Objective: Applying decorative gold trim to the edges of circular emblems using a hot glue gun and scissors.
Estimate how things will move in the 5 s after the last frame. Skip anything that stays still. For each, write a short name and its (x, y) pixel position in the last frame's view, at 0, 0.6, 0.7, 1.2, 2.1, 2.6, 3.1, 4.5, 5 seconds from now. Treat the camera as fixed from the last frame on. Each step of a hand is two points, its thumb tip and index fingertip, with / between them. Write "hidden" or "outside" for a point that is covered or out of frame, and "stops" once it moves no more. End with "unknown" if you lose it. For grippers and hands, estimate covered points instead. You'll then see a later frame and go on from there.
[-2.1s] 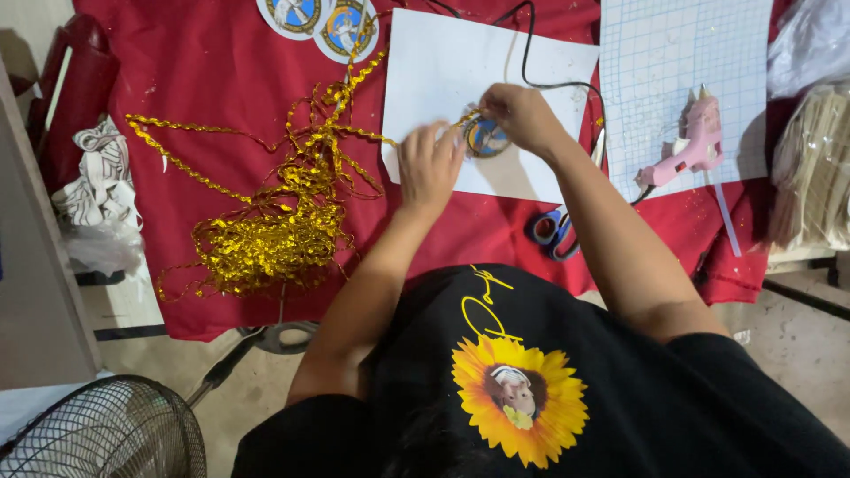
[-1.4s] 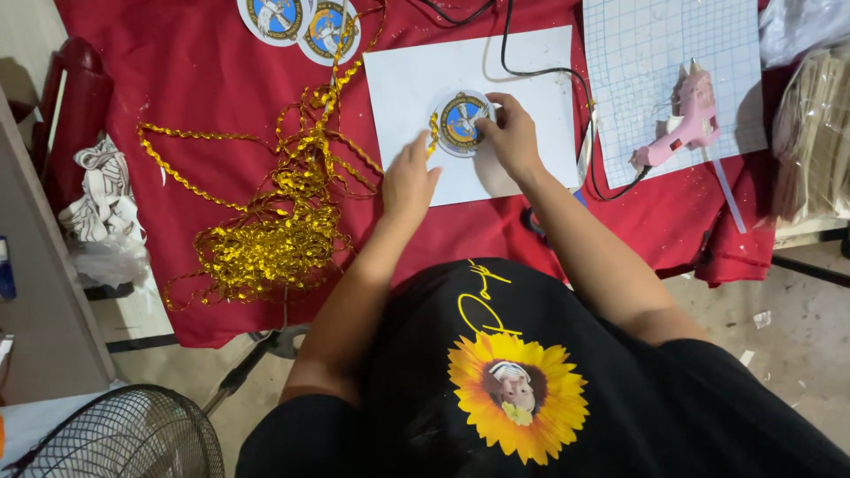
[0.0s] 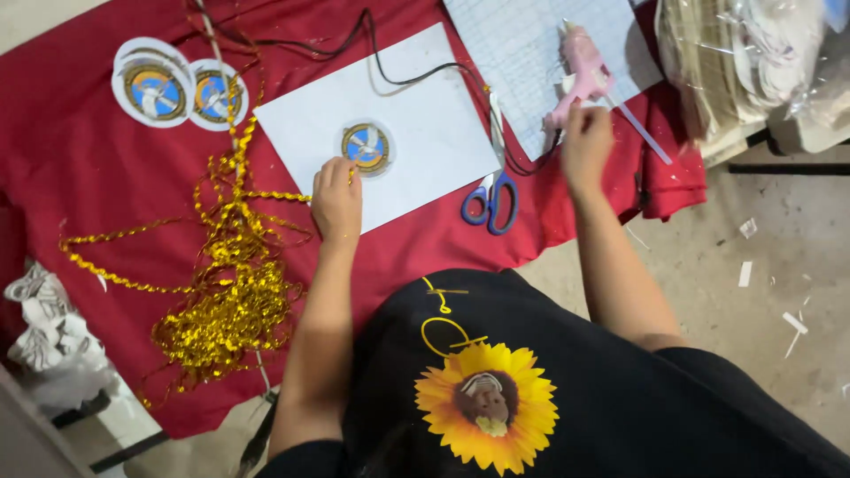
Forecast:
pink hot glue gun: (586, 73) (582, 32) (580, 27) (505, 105) (407, 165) (406, 165) (408, 163) (416, 165) (419, 163)
right hand: (565, 107)/(572, 118) (571, 72)/(599, 57) (578, 70)/(602, 49) (501, 137)/(501, 117) (409, 180)/(414, 180) (408, 178)/(412, 179) (410, 177)/(416, 180) (419, 180)/(430, 188) (422, 178)/(429, 185)

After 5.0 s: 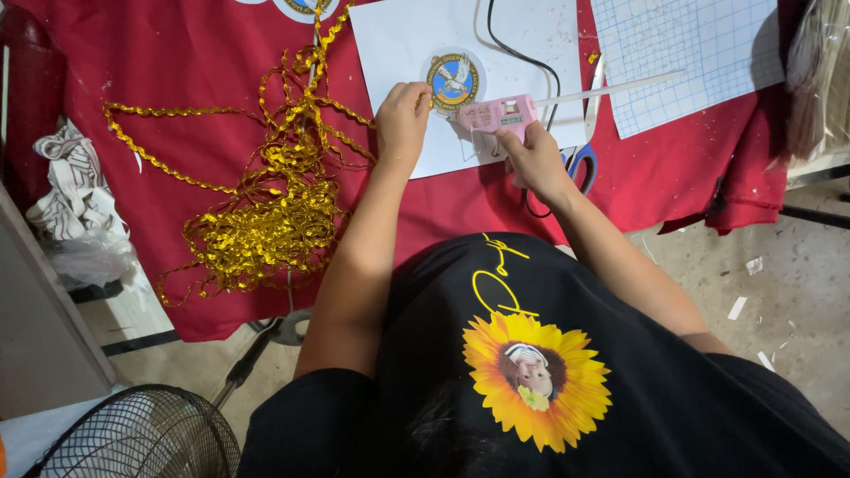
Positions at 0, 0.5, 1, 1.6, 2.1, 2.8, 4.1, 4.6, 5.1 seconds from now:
pink hot glue gun: (502, 114) (506, 117) (510, 117) (515, 115) (518, 114) (521, 112) (710, 75) stops
right hand: (502, 131)/(504, 140) (507, 132)/(511, 143) (509, 131)/(513, 144) (516, 130)/(517, 138) (516, 130)/(521, 137) (517, 130)/(525, 131) (705, 89)/(680, 93) (537, 120)/(529, 123) (438, 130)/(439, 139)

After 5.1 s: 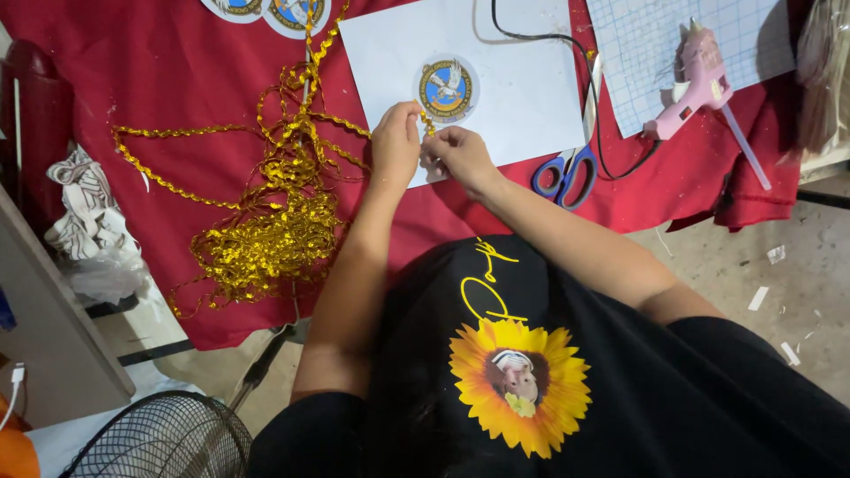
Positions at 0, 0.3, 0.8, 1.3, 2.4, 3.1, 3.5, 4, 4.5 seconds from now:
left hand: (411, 115)/(415, 108) (415, 127)/(422, 114) (417, 143)/(428, 120) (422, 144)/(428, 119) (425, 143)/(433, 117) stops
right hand: (427, 138)/(428, 146) (434, 138)/(439, 147) (444, 136)/(451, 146) (446, 133)/(455, 138) (457, 125)/(463, 121) (459, 123)/(463, 119) (459, 116)/(468, 112) (457, 130)/(464, 123) (462, 111)/(466, 111)

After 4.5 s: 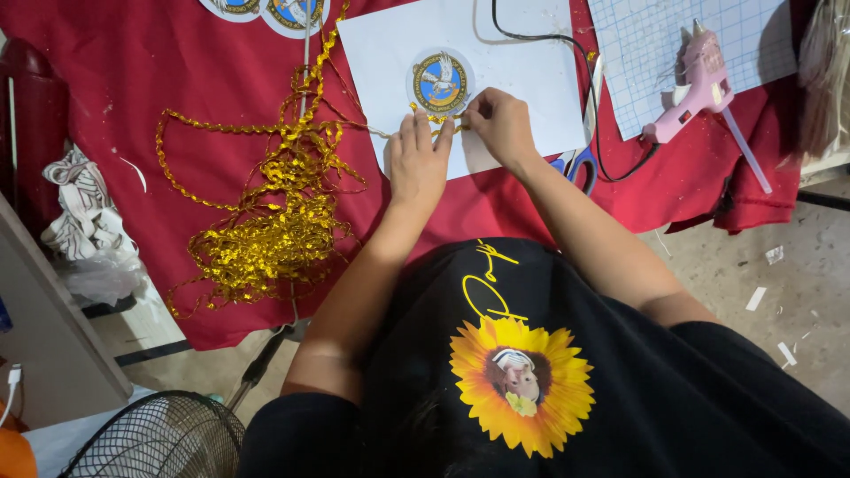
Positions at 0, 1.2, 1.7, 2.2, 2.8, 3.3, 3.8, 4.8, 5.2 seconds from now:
pink hot glue gun: (704, 81) (704, 81) (704, 81) (704, 81) (704, 81) (704, 81) (704, 81) (729, 82) (731, 72)
round blue and gold emblem: (440, 82) (440, 82) (440, 82) (440, 82) (440, 82) (446, 87) (465, 91) (449, 96) (449, 96)
gold sequin trim: (284, 204) (278, 210) (278, 211) (276, 208) (277, 206) (281, 208) (279, 209) (313, 212) (304, 215)
left hand: (437, 144)/(446, 118) (437, 145)/(445, 117) (437, 146)/(445, 119) (436, 147)/(443, 117) (429, 149)/(427, 120) (432, 149)/(432, 134) (441, 143)/(438, 132) (454, 142)/(459, 129) (440, 138)/(436, 118)
right hand: (471, 112)/(475, 112) (464, 118)/(474, 115) (464, 104)/(475, 102) (461, 111)/(473, 104) (455, 115)/(474, 104) (470, 66)/(485, 66) (487, 121)/(487, 125) (708, 108)/(725, 113) (713, 115)/(743, 92)

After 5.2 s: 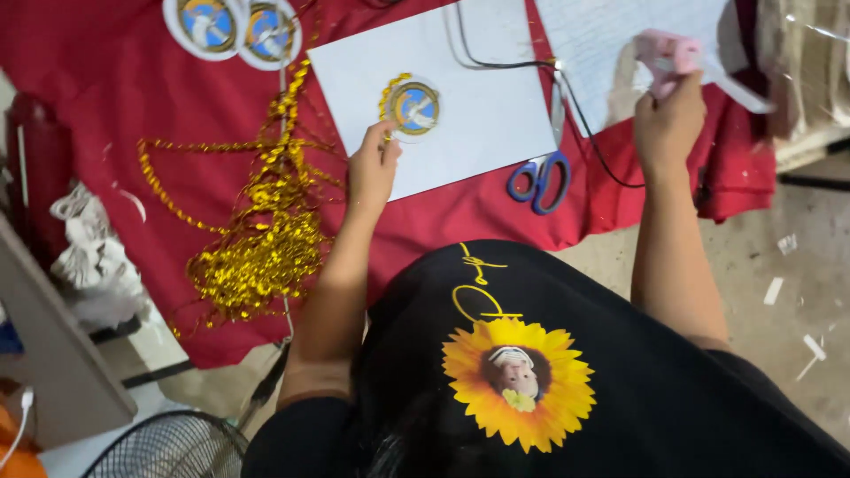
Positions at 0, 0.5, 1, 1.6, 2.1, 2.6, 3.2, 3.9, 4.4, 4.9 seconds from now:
pink hot glue gun: (667, 57) (493, 88) (437, 78) (453, 128) (447, 128) (445, 129) (447, 128) stops
gold sequin trim: (271, 226) (264, 225) (250, 226) stops
left hand: (396, 144)/(391, 126) (383, 141)/(376, 131) (387, 131)/(383, 125) stops
right hand: (658, 100)/(681, 75) (481, 116)/(478, 98) (428, 108)/(422, 98) (456, 144)/(457, 138) (446, 144)/(450, 134) (443, 145)/(451, 135) (446, 145)/(452, 137) (444, 144)/(453, 138) (446, 146)/(453, 139) (450, 147)/(457, 145)

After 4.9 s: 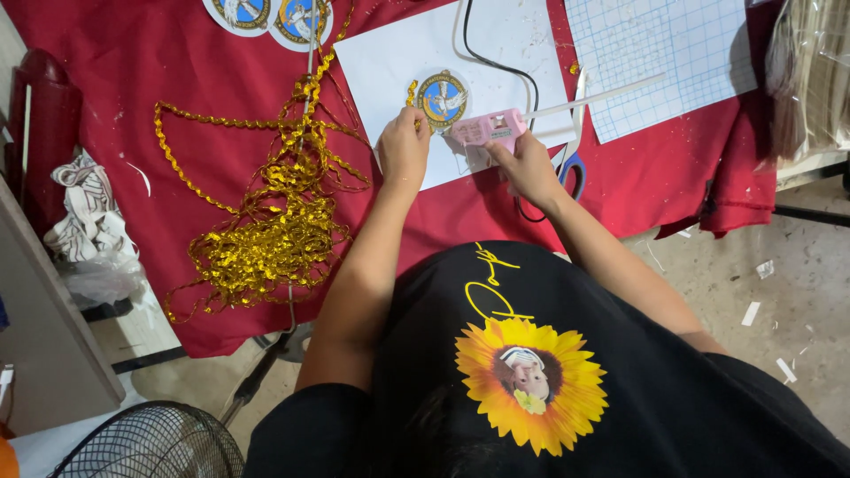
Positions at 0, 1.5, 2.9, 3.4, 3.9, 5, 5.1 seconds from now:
pink hot glue gun: (493, 129) (508, 126) (517, 120) (517, 118) (517, 117) stops
right hand: (490, 145)/(495, 144) (505, 139)/(507, 133) (512, 133)/(516, 130) (514, 129)/(517, 127) (513, 130)/(518, 125) (508, 132)/(525, 120) (506, 136)/(526, 129)

